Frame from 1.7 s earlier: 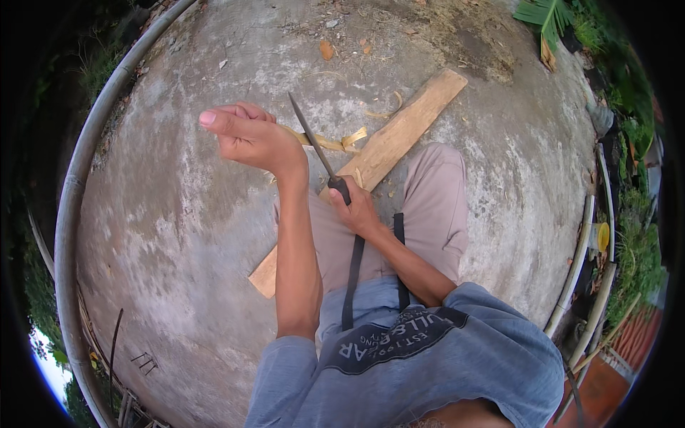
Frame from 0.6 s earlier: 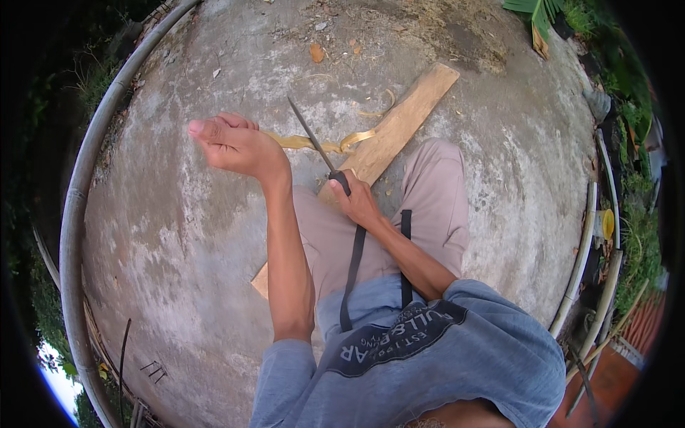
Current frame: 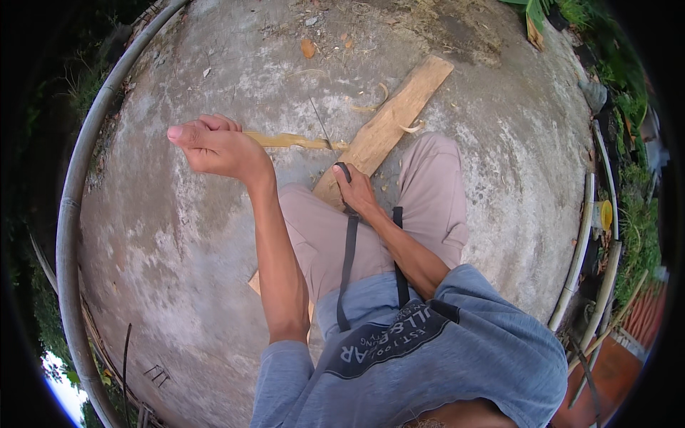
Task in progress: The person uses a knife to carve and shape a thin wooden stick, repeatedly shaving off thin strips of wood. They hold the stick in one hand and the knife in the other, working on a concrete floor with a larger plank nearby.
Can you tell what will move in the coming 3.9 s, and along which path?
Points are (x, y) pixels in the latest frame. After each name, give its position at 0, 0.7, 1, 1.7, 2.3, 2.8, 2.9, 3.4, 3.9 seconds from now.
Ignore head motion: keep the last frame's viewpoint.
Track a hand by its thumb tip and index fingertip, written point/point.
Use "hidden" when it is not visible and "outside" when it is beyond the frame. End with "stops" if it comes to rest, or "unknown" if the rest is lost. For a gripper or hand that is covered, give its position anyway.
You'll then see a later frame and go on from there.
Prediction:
black-handled knife: (330, 147) (334, 145) (335, 148) (308, 150) (312, 150) (291, 155) (319, 153) (294, 156) (330, 149)
wavy wooden stick: (268, 140) (264, 139) (265, 145) (282, 144) (275, 150) (266, 149) stops
left hand: (169, 134)/(216, 138) (161, 139)/(197, 140) (155, 151)/(193, 152) (173, 148)/(215, 151) (172, 157)/(215, 158) (171, 156)/(212, 155) (172, 163)/(211, 161) (165, 169)/(205, 165) (168, 165)/(204, 161)
right hand: (336, 168)/(340, 180) (338, 165)/(344, 173) (339, 166)/(343, 180) (313, 177)/(321, 190) (316, 174)/(323, 190) (315, 185)/(326, 191) (322, 178)/(331, 187) (314, 188)/(324, 191) (334, 170)/(344, 182)

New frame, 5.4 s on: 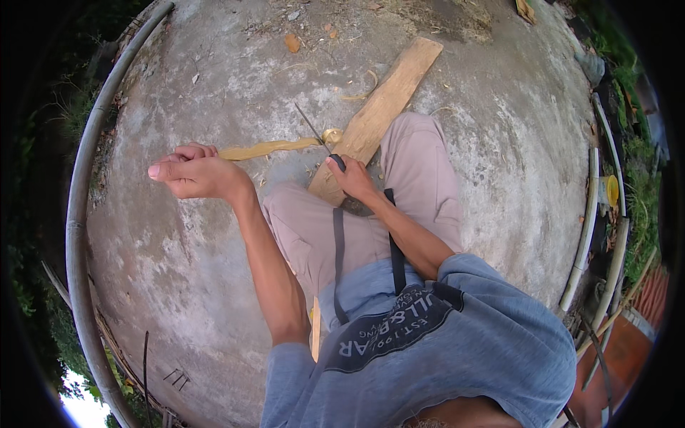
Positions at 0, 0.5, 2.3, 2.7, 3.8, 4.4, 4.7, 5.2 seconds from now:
black-handled knife: (322, 142) (324, 145) (289, 159) (273, 166) (274, 170) (300, 160) (274, 171) (302, 156)
wavy wooden stick: (245, 152) (243, 159) (255, 168) (263, 175) (264, 177) (270, 177) (263, 177) (265, 173)
left hand: (150, 174)/(186, 166) (147, 184)/(183, 175) (161, 187)/(202, 187) (177, 198)/(224, 198) (187, 191)/(229, 195) (184, 196)/(225, 198) (181, 198)/(223, 202) (176, 191)/(217, 196)
right hand: (322, 163)/(335, 170) (327, 164)/(338, 173) (298, 191)/(310, 201) (294, 201)/(309, 199) (302, 199)/(313, 199) (303, 201)/(314, 200) (298, 211)/(308, 212) (308, 190)/(317, 196)

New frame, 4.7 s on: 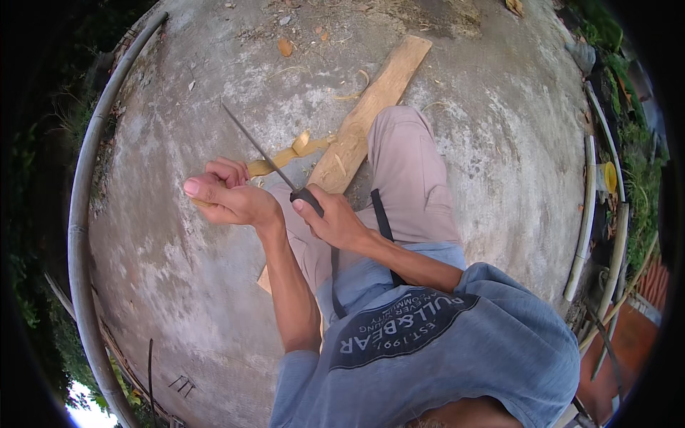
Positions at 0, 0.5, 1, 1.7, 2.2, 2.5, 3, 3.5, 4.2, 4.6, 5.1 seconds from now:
black-handled knife: (274, 166) (301, 153) (272, 164) (283, 161) (305, 150) (307, 150) (286, 157) (314, 146) (317, 147) (300, 153) (306, 150)
left hand: (183, 187)/(224, 192) (178, 180)/(217, 187) (176, 177)/(216, 183) (170, 180)/(212, 185) (166, 180)/(206, 184) stops
right hand: (297, 204)/(307, 206) (308, 185)/(317, 192) (301, 194)/(314, 192) (306, 188)/(318, 190) (312, 178)/(325, 183) (314, 172)/(327, 180) (308, 185)/(319, 185) (321, 170)/(331, 177) (320, 171)/(330, 176) (317, 176)/(326, 178) (320, 170)/(329, 175)

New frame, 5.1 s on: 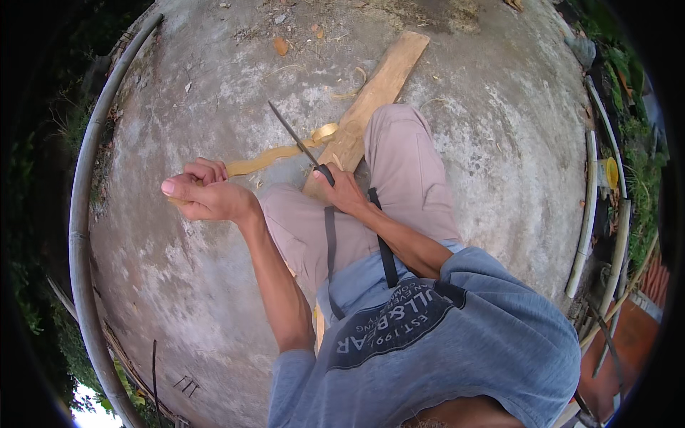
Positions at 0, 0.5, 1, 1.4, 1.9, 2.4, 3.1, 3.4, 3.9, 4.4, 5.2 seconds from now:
black-handled knife: (304, 149) (310, 147) (311, 147) (325, 144) (310, 145) (320, 142) (323, 143) (345, 127) (312, 146) (328, 147) (334, 178)
wavy wooden stick: (249, 166) (252, 164) (250, 163) (256, 158) (255, 159) (256, 157) (256, 159) (248, 158) (205, 167) (248, 143) (280, 180)
left hand: (159, 184)/(200, 186) (161, 183)/(200, 186) (160, 183)/(200, 186) (162, 177)/(202, 182) (163, 174)/(203, 179) (164, 173)/(203, 179) (165, 176)/(202, 181) (148, 179)/(183, 181) (123, 177)/(146, 159) (283, 171)/(292, 171) (276, 228)/(286, 230)
right hand: (318, 169)/(327, 173) (320, 168)/(329, 176) (320, 168)/(328, 173) (324, 164)/(333, 172) (321, 166)/(331, 171) (323, 165)/(332, 170) (323, 162)/(330, 171) (328, 153)/(341, 153) (304, 175)/(323, 163) (311, 168)/(315, 171) (324, 181)/(330, 194)

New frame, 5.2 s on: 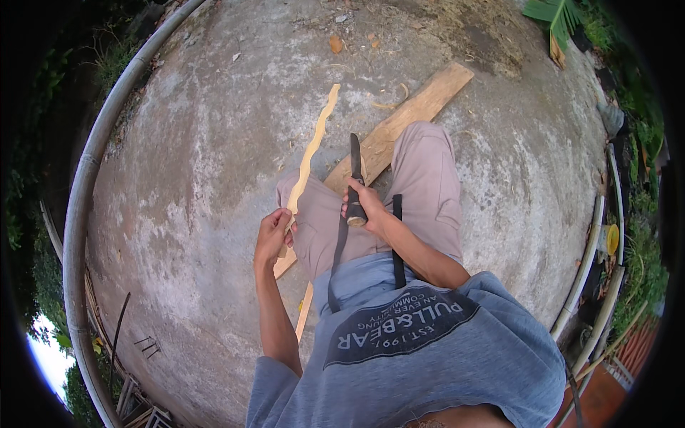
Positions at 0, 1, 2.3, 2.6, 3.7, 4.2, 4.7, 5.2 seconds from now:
black-handled knife: (356, 178) (367, 170) (315, 156) (313, 156) (329, 156) (364, 162) (340, 158) (332, 158)
wavy wooden stick: (306, 166) (282, 173) (281, 148) (279, 147) (278, 141) (282, 136) (276, 139) (273, 143)
left hand: (290, 211)/(298, 215) (175, 202)/(212, 165) (224, 134)/(249, 149) (221, 134)/(246, 149) (223, 126)/(249, 141) (223, 122)/(248, 136) (218, 125)/(243, 138) (218, 127)/(240, 140)
right hand: (347, 179)/(349, 192) (364, 167)/(359, 181) (333, 173)/(340, 180) (330, 172)/(341, 178) (338, 172)/(348, 179) (355, 171)/(360, 183) (345, 174)/(353, 178) (349, 170)/(355, 179)

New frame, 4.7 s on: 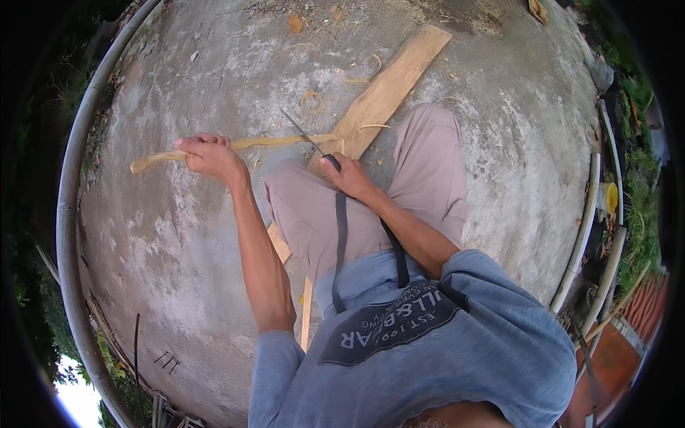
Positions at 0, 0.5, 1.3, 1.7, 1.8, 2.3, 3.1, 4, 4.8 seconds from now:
black-handled knife: (316, 146) (308, 146) (312, 145) (338, 141) (326, 141) (334, 141) (349, 139) (269, 167) (308, 152)
wavy wooden stick: (240, 143) (237, 148) (236, 143) (239, 139) (239, 140) (241, 142) (239, 143) (245, 171) (235, 166)
left hand: (175, 143)/(204, 150) (175, 146)/(201, 154) (175, 139)/(203, 146) (177, 134)/(204, 143) (176, 132)/(201, 142) (178, 134)/(206, 141) (150, 147)/(181, 150) (165, 187)/(204, 193) (155, 176)/(192, 182)
right hand: (324, 162)/(333, 164) (326, 157)/(336, 164) (331, 156)/(342, 163) (339, 152)/(349, 162) (333, 155)/(343, 161) (338, 151)/(348, 158) (345, 141)/(346, 159) (286, 183)/(296, 195) (306, 164)/(315, 179)

